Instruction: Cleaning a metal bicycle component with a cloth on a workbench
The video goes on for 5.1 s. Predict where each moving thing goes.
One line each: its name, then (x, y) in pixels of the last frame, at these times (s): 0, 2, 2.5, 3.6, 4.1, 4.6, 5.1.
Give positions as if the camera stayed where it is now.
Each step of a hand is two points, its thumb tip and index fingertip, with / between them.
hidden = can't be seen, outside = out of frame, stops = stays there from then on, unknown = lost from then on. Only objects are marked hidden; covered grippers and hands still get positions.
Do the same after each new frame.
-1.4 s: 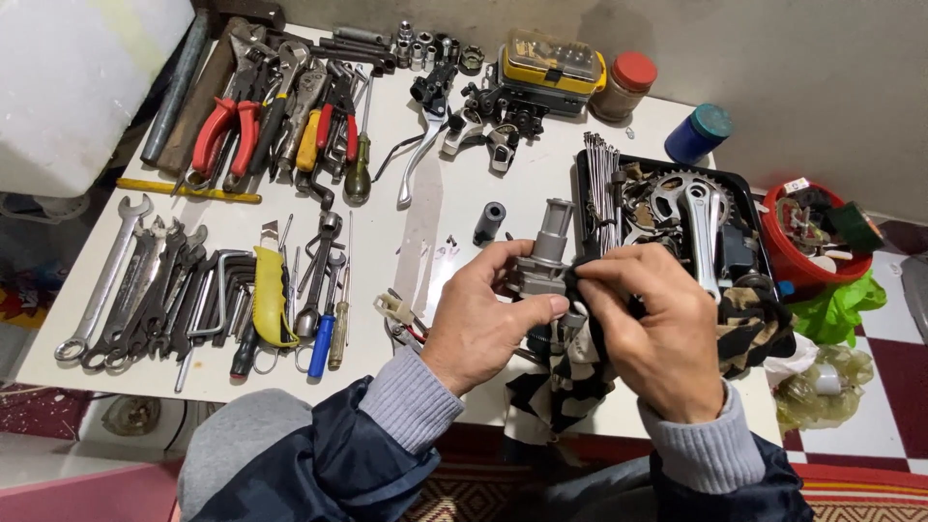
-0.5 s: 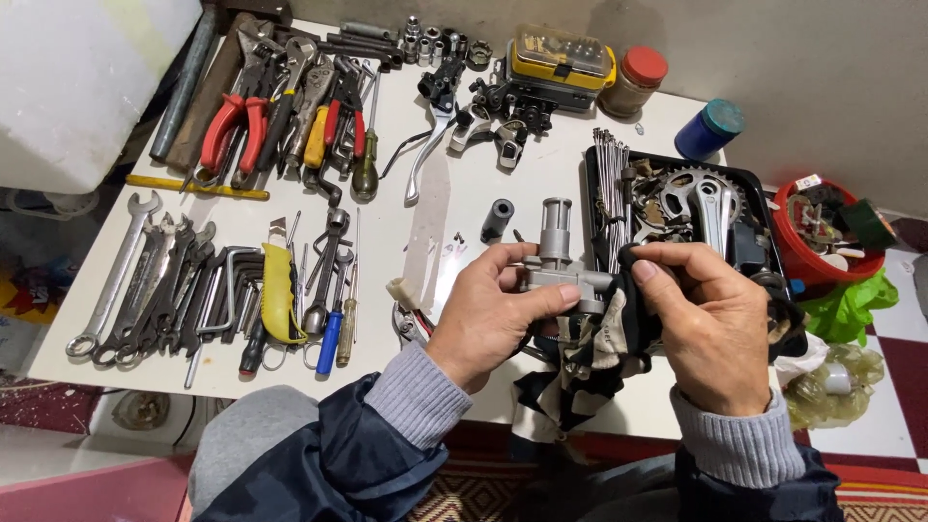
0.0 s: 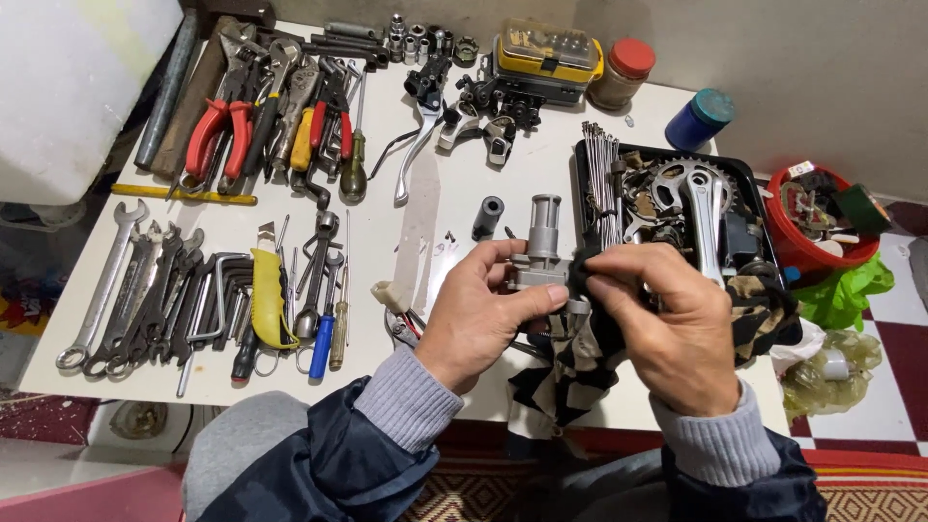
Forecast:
grey metal lock housing with wires: (542, 268) (411, 229) (393, 223) (437, 238) (469, 270) (500, 281) (505, 293)
black cylindrical sleeve: (487, 218) (487, 218) (487, 218) (487, 218) (517, 212) (551, 224) (562, 237)
black and cream striped cloth: (568, 370) (692, 345) (624, 390) (586, 403) stops
left hand: (562, 294)/(537, 250) (397, 182)/(401, 189) (390, 175)/(404, 184) (467, 241)/(441, 221) (485, 291)/(468, 262) (500, 306)/(495, 278) (504, 315)/(500, 277)
right hand: (593, 281)/(588, 264) (832, 261)/(822, 247) (616, 346)/(629, 328) (494, 230)/(478, 193) (523, 212)/(529, 184) (571, 194)/(571, 204) (586, 209)/(581, 212)

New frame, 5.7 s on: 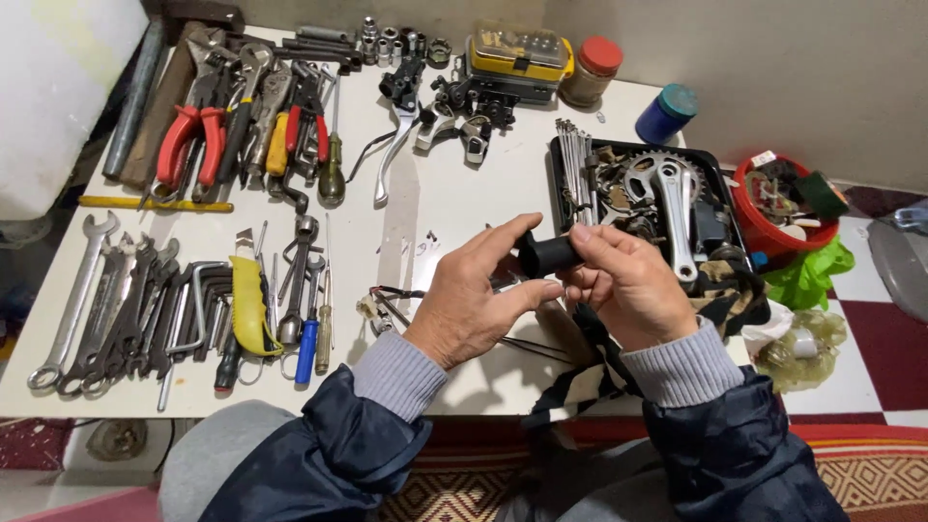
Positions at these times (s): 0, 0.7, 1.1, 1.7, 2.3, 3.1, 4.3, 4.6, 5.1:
black cylindrical sleeve: (550, 254) (583, 297) (592, 312) (582, 324) (607, 345) (584, 339) (575, 323) (588, 337) (582, 320)
black and cream striped cloth: (587, 386) (616, 355) (658, 324) (618, 345) (636, 380) (619, 375) (613, 374) (618, 398) (606, 380)
left hand: (558, 288)/(536, 216) (573, 308)/(557, 271) (580, 323)/(562, 281) (589, 334)/(575, 306) (617, 360)/(624, 308) (595, 352)/(586, 301) (578, 291)/(586, 297) (594, 311)/(592, 326) (603, 335)/(585, 304)
right hand: (577, 224)/(564, 237) (613, 382)/(604, 376) (714, 322)/(710, 308) (634, 347)/(620, 344) (643, 328)/(625, 311) (621, 338)/(616, 312) (671, 306)/(660, 283) (619, 322)/(622, 298) (631, 311)/(634, 291)

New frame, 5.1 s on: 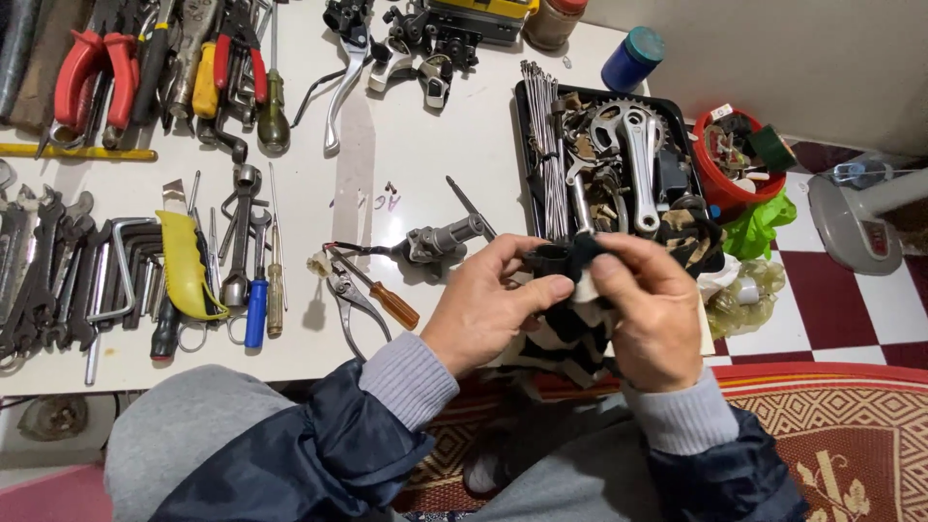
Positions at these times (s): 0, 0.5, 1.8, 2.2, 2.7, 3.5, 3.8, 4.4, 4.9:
black cylindrical sleeve: (548, 265) (547, 262) (541, 283) (543, 270) (541, 267) (537, 281) (531, 285) (530, 274) (544, 297)
black and cream striped cloth: (573, 326) (582, 315) (571, 331) (558, 339) (563, 335) (560, 348) (554, 349) (571, 328) (563, 350)
left hand: (569, 282)/(550, 253) (559, 274)/(565, 240) (539, 254)/(551, 282) (551, 276)/(535, 278) (556, 277)/(537, 278) (542, 249)/(550, 291) (546, 273)/(531, 289) (530, 233)/(545, 275) (559, 267)/(556, 303)
right hand: (596, 257)/(599, 237) (636, 245)/(629, 229) (579, 269)/(591, 252) (575, 262)/(580, 247) (575, 269)/(582, 248) (564, 270)/(573, 250) (558, 279)/(558, 269) (591, 270)/(592, 258) (576, 284)/(585, 263)

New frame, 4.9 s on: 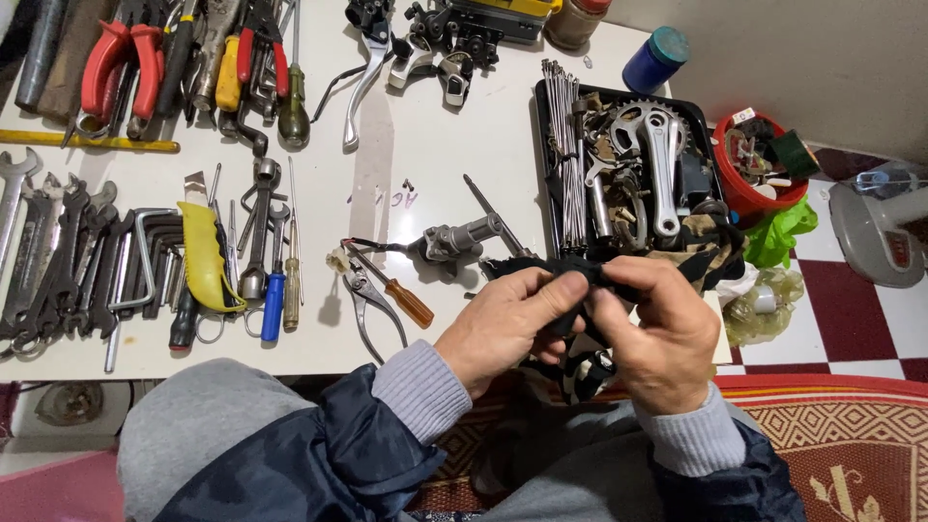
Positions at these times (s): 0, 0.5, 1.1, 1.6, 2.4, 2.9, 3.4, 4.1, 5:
black cylindrical sleeve: (566, 302) (572, 275) (578, 273) (579, 296) (562, 289) (545, 277) (550, 284) (553, 279) (565, 223)
black and cream striped cloth: (583, 355) (582, 354) (580, 354) (588, 349) (583, 339) (601, 311) (573, 322) stops
left hand: (584, 272)/(577, 307) (580, 306)/(570, 259) (582, 305)/(573, 262) (592, 319)/(595, 271) (571, 310)/(581, 269) (556, 269)/(551, 249) (543, 250)/(559, 269) (542, 253)/(562, 288) (461, 275)/(440, 246)
right hand: (598, 289)/(608, 268) (588, 292)/(602, 273) (599, 289)/(605, 275) (623, 272)/(621, 256) (606, 283)/(608, 265) (678, 233)/(695, 211) (546, 309)/(552, 257) (542, 300)/(555, 256) (578, 223)/(586, 197)

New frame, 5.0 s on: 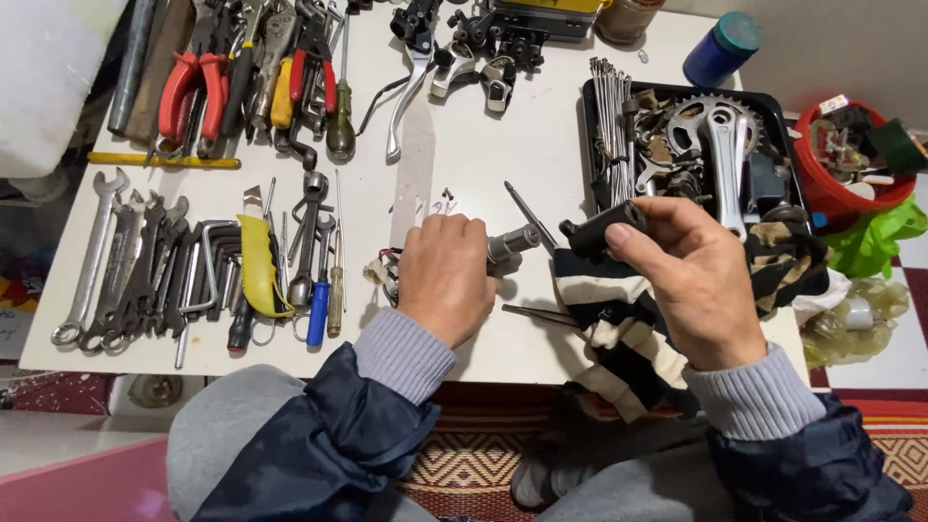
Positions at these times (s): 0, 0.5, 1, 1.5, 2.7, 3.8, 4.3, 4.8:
grey metal lock housing with wires: (500, 251) (489, 254) (485, 258) (493, 256) (520, 251) (537, 257) (540, 266) (554, 270)
black cylindrical sleeve: (603, 232) (540, 227) (538, 228) (536, 231) (548, 200) (556, 201) (567, 215) (653, 181)
left hand: (497, 282)/(475, 254) (482, 275)/(463, 261) (490, 278)/(465, 257) (505, 272)/(495, 234) (526, 260)/(524, 206) (531, 266)/(528, 210) (537, 278)/(540, 216) (542, 292)/(543, 246)
right hand: (617, 233)/(627, 204) (554, 241)/(553, 200) (553, 238)/(549, 198) (553, 239)/(545, 205) (557, 239)/(551, 242) (571, 241)/(563, 241) (605, 220)/(588, 170) (688, 188)/(689, 128)

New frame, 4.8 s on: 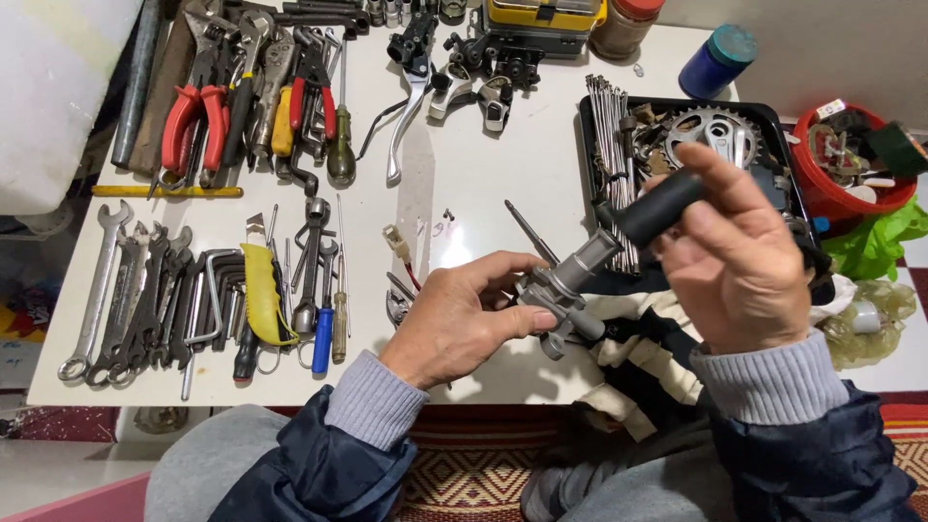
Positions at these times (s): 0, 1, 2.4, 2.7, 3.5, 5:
grey metal lock housing with wires: (558, 297) (544, 300) (575, 313) (576, 315) (573, 308) (565, 329)
black cylindrical sleeve: (654, 207) (581, 259) (594, 263) (596, 268) (684, 224) (603, 285)
left hand: (547, 320)/(546, 271) (550, 315)/(550, 254) (565, 320)/(566, 256) (569, 325)/(571, 266) (562, 325)/(561, 281) (564, 334)/(567, 280)
right hand: (689, 215)/(689, 154) (602, 245)/(603, 225) (610, 244)/(608, 224) (612, 257)/(608, 231) (722, 226)/(713, 178) (635, 295)/(617, 247)

